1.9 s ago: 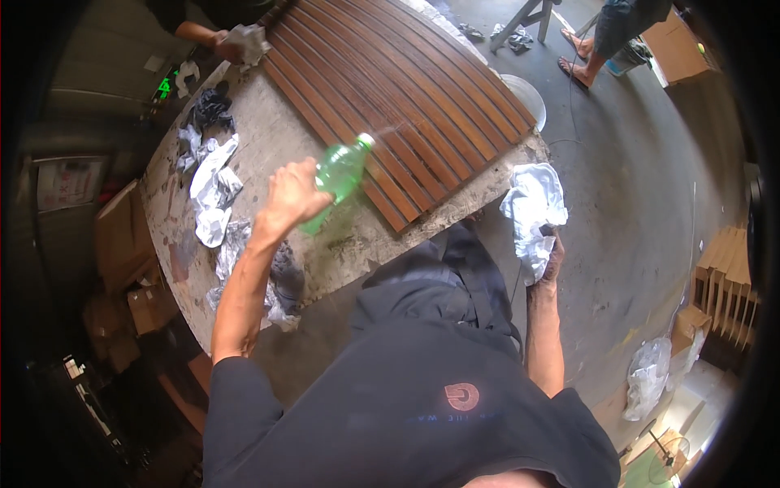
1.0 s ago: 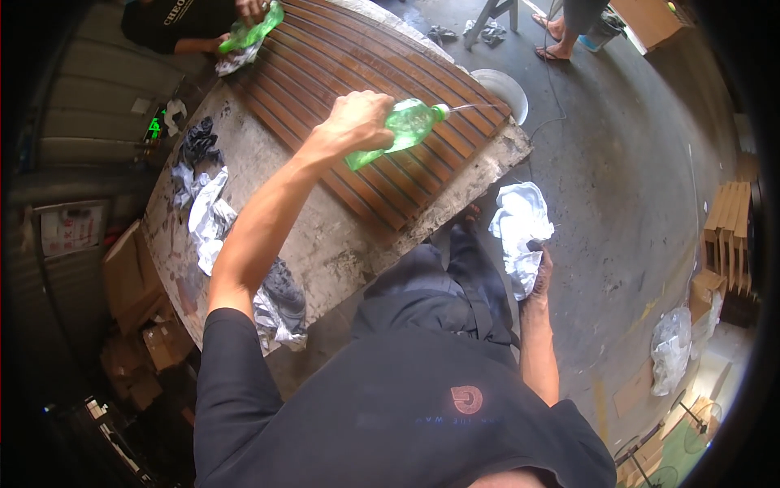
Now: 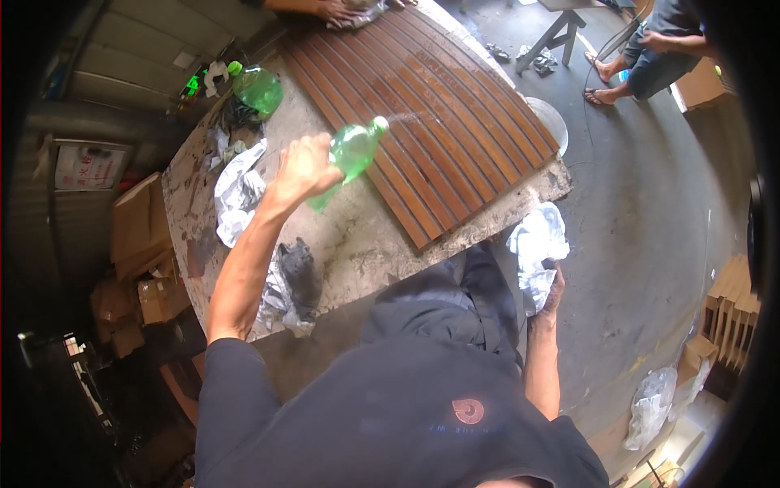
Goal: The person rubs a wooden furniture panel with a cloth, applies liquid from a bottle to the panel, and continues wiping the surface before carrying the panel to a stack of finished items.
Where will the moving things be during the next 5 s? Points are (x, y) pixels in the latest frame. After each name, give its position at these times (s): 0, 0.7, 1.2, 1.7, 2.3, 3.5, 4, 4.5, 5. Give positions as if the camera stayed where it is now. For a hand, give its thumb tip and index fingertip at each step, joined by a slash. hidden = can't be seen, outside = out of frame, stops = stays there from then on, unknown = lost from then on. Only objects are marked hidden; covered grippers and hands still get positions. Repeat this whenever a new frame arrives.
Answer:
green plastic bottle with white cap: (349, 155) (383, 195) (285, 193) stops
white wiping cloth: (539, 249) (543, 252) (575, 236) (580, 217) (587, 184) (602, 186) (591, 177) (530, 160) (519, 135)
left hand: (339, 176)/(327, 157) (366, 215)/(361, 190) (310, 198)/(287, 195) (391, 274)/(370, 265) (399, 234)/(375, 227) (401, 219)/(384, 209) (392, 238)/(379, 225) (404, 253)/(381, 242) (410, 239)/(392, 227)
right hand: (554, 257)/(542, 252) (556, 262)/(545, 251) (581, 247)/(578, 233) (591, 237)/(585, 214) (593, 196)/(588, 183) (609, 189)/(606, 180) (598, 186)/(595, 169) (540, 169)/(532, 140) (526, 136)/(512, 115)

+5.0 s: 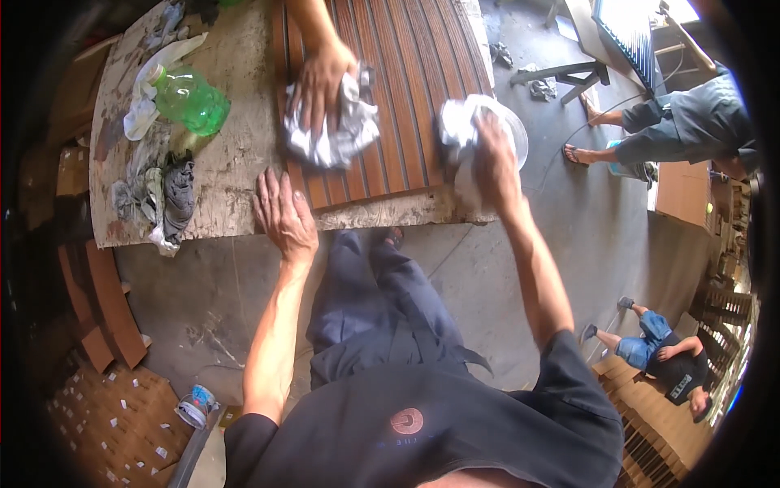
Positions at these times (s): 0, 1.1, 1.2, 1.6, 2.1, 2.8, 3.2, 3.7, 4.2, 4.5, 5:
white wiping cloth: (472, 137) (461, 142) (470, 116) (401, 138) (344, 113) (337, 163) (297, 73) (290, 22) (314, 58) (301, 70) (406, 10)
left hand: (297, 192)/(285, 172) (292, 202)/(281, 182) (300, 195)/(289, 174) (298, 192)/(287, 174) (309, 189)/(294, 166) (307, 203)/(287, 179) (312, 203)/(297, 177) (314, 199)/(303, 175) (318, 209)/(308, 182) (306, 206)/(298, 178) (305, 207)/(298, 180)
right hand: (479, 142)/(476, 113) (463, 139)/(461, 106) (475, 123)/(476, 91) (404, 143)/(402, 109) (340, 129)/(327, 97) (325, 172)/(312, 136) (298, 78)/(295, 48) (284, 19)/outside (315, 61)/(310, 36) (303, 70)/(304, 40) (405, 13)/outside

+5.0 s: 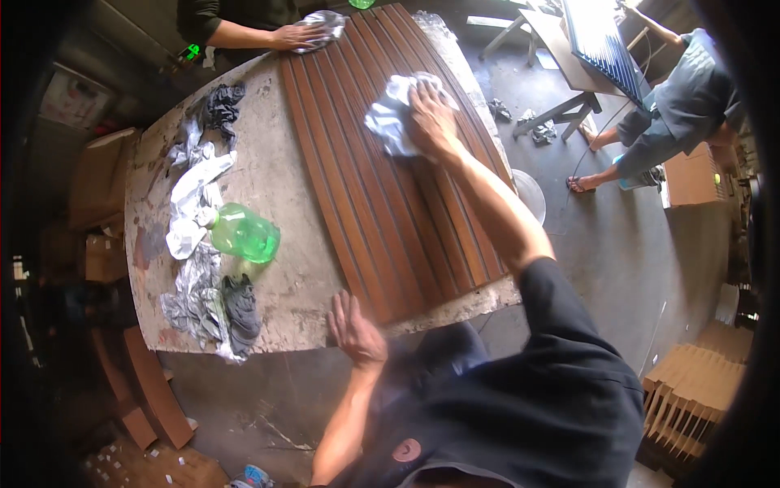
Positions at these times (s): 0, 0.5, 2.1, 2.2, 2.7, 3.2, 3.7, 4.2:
green plastic bottle with white cap: (244, 233) (244, 233) (244, 233) (244, 233) (236, 238) (280, 230) (281, 219) (242, 242)
white wiping cloth: (407, 113) (434, 135) (379, 275) (404, 283) (448, 217) (374, 182) (350, 179) (343, 231)
left hand: (361, 319)/(350, 297) (370, 295)/(341, 283) (367, 302)/(344, 291) (364, 299)/(337, 290) (271, 240)/(213, 237) (284, 243)/(273, 221) (283, 237)/(278, 208) (275, 249)/(246, 240)
right hand: (407, 117)/(415, 91) (433, 136)/(435, 109) (387, 289)/(359, 271) (417, 292)/(391, 279) (450, 202)/(443, 191) (360, 189)/(360, 169) (317, 183)/(324, 176) (341, 221)/(341, 188)

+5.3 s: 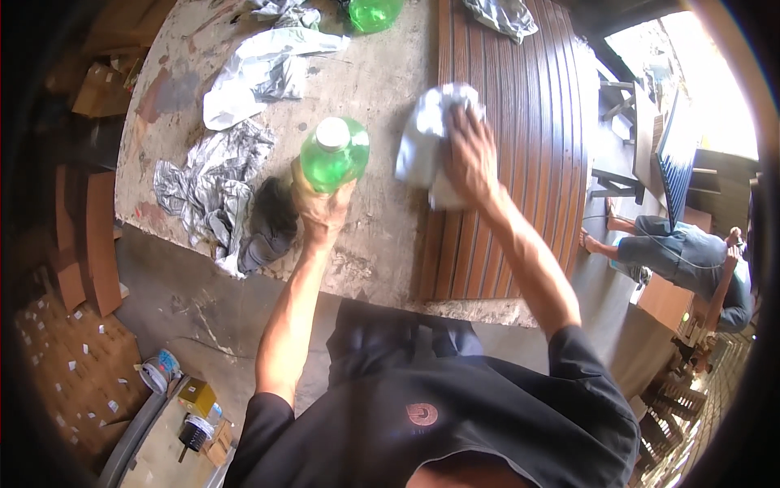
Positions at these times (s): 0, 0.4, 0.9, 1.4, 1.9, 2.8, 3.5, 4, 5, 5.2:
green plastic bottle with white cap: (334, 155) (338, 153) (333, 158) (335, 134) (341, 143) stops
white wiping cloth: (439, 140) (445, 101) (442, 146) (429, 272) (446, 192) (532, 161) (495, 177) (555, 230) (475, 229) (526, 162)
left hand: (361, 174)/(310, 147) (361, 172)/(316, 149) (359, 183)/(308, 158) (356, 161)/(311, 136) (338, 219)/(301, 193) (394, 240)/(384, 219) (405, 229)/(404, 201) (430, 261)/(423, 223) stops
right hand: (450, 143)/(451, 105) (451, 104)/(453, 70) (454, 148)/(453, 112) (440, 278)/(436, 249) (450, 205)/(458, 171) (529, 176)/(547, 155) (495, 178)/(518, 162) (563, 235)/(570, 236) (466, 245)/(480, 214) (510, 170)/(529, 148)

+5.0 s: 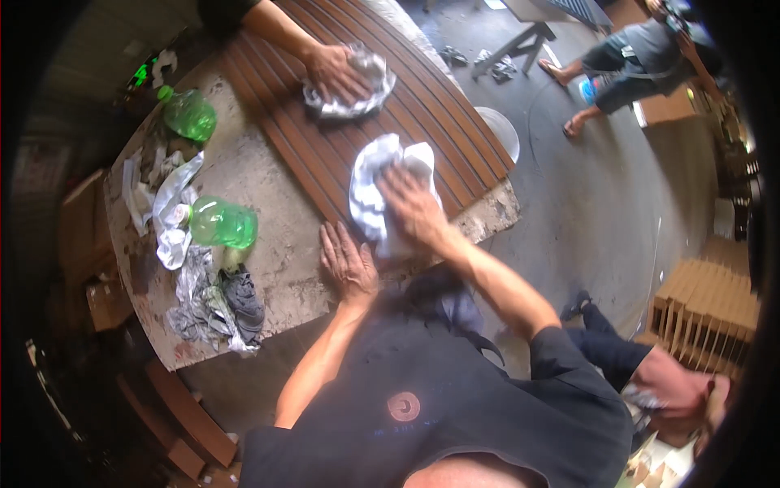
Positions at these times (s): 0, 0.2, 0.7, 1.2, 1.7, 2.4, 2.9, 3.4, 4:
white wiping cloth: (390, 189) (380, 106) (422, 83) (424, 76) (309, 143) (305, 108) (371, 66) (377, 98) (319, 48)
left hand: (366, 243)/(339, 222) (368, 242)/(341, 221) (359, 246)/(336, 224) (355, 246)/(333, 226) (355, 240)/(330, 223) (352, 251)/(333, 232) stops
right hand: (398, 207)/(380, 176) (374, 124)/(371, 95) (422, 101)/(411, 71) (426, 99)/(416, 71) (316, 160)/(295, 140) (306, 123)/(292, 100) (367, 76)/(359, 52) (382, 108)/(362, 81) (317, 53)/(316, 32)

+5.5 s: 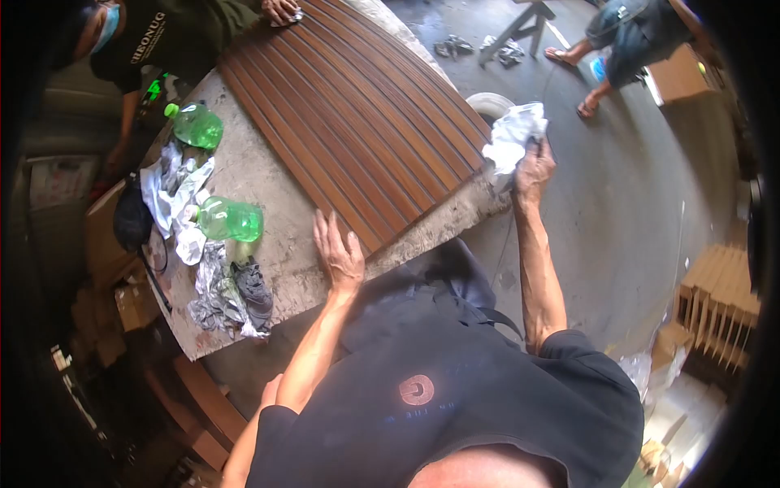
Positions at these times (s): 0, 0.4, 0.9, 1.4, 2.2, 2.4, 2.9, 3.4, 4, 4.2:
white wiping cloth: (514, 139) (411, 205) (434, 179) (475, 156) (422, 137) (447, 214) (384, 146) (436, 111) (474, 154) (436, 111)
left hand: (349, 228)/(330, 207) (350, 189)/(338, 165) (348, 187)/(339, 162) unknown
right hand: (526, 139)/(529, 127) (418, 210)/(448, 186) (437, 181)/(470, 172) (471, 166)/(500, 156) (414, 139)/(421, 117) (450, 210)/(448, 187) (390, 150)/(380, 125) (440, 110)/(427, 85) (484, 154)/(472, 119) (443, 112)/(423, 83)

